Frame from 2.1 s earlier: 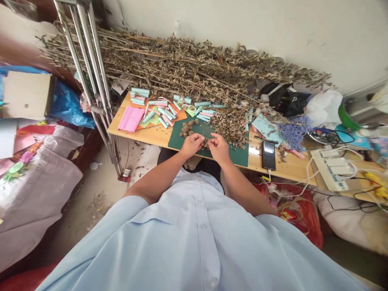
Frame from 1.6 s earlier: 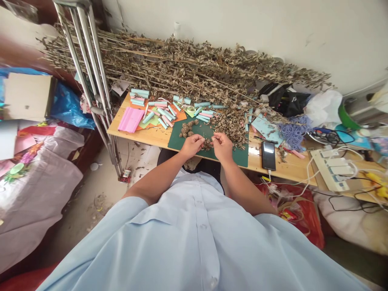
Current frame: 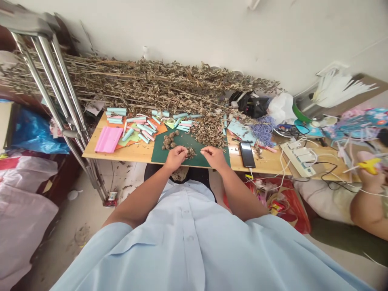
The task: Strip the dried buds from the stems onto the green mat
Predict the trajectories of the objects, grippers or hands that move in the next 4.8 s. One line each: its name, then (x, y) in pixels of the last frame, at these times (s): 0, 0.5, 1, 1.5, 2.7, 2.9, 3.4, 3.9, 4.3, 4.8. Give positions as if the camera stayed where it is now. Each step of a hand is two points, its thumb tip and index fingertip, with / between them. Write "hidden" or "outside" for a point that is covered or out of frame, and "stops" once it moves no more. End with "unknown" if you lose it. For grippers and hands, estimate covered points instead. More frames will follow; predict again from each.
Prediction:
small dried sprig with buds: hidden hidden (225, 131) (208, 140) (189, 152) stops
right hand: (202, 152)/(201, 151) (224, 135)/(224, 133) (228, 130)/(226, 129) (211, 134)/(213, 134) (190, 151)/(193, 148) (190, 152)/(192, 148) (190, 150)/(191, 143) (194, 146)/(195, 141) (192, 145)/(193, 142) (190, 148)/(191, 143)

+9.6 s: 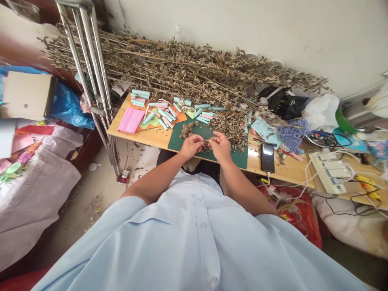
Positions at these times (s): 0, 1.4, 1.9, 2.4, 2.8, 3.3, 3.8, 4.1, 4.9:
right hand: (209, 140)/(212, 133) (206, 145)/(207, 132) (206, 145)/(207, 132) (210, 141)/(210, 134) (205, 138)/(206, 133) (207, 137)/(209, 132) (204, 147)/(204, 142) (200, 166)/(196, 162) (234, 139)/(231, 137)

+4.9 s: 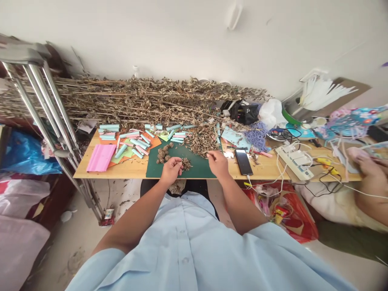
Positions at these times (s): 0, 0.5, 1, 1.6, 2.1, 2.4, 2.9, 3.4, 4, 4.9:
small dried sprig with buds: hidden hidden (220, 136) (184, 164) stops
left hand: (182, 163)/(182, 161) (183, 163)/(183, 161) (183, 164)/(183, 162) (183, 165)/(184, 161) (183, 166)/(183, 166) (184, 164)/(182, 163) (184, 164)/(185, 166) stops
right hand: (208, 155)/(206, 153) (214, 139)/(212, 138) (221, 138)/(218, 135) (183, 167)/(184, 165) (185, 162)/(186, 161) (187, 161)/(187, 158) (185, 163)/(186, 164) (185, 164)/(184, 160) (184, 164)/(184, 163) (186, 159)/(186, 160)

